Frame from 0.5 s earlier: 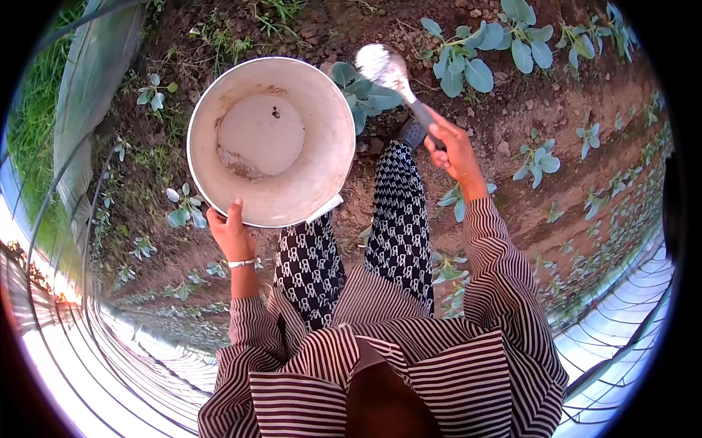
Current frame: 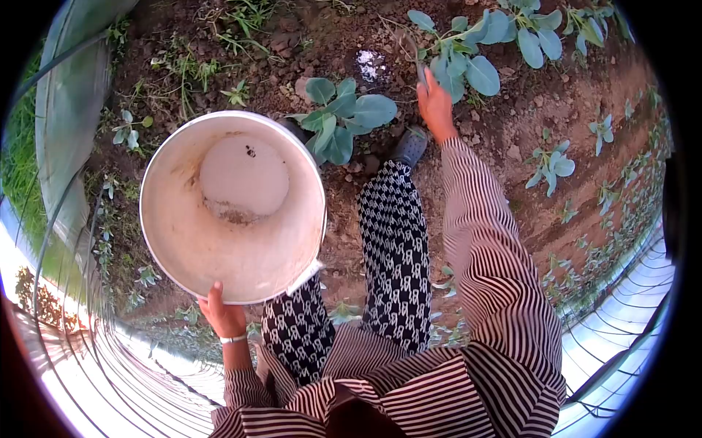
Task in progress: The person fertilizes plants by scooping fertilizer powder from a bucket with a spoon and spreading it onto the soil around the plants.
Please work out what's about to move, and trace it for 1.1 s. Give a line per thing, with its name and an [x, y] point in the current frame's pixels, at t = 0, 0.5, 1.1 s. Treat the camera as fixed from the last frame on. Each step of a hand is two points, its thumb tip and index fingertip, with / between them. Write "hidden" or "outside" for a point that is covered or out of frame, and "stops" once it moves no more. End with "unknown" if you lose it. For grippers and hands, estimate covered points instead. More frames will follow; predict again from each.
white plastic bucket: [234, 207] [239, 207] [225, 183]
metal spoon with gray handle: [419, 64] [394, 65] [386, 49]
left hand: [214, 286]/[204, 270] [218, 284]/[211, 268] [206, 256]/[197, 253]
right hand: [420, 85]/[429, 72] [401, 89]/[406, 71] [419, 108]/[418, 74]

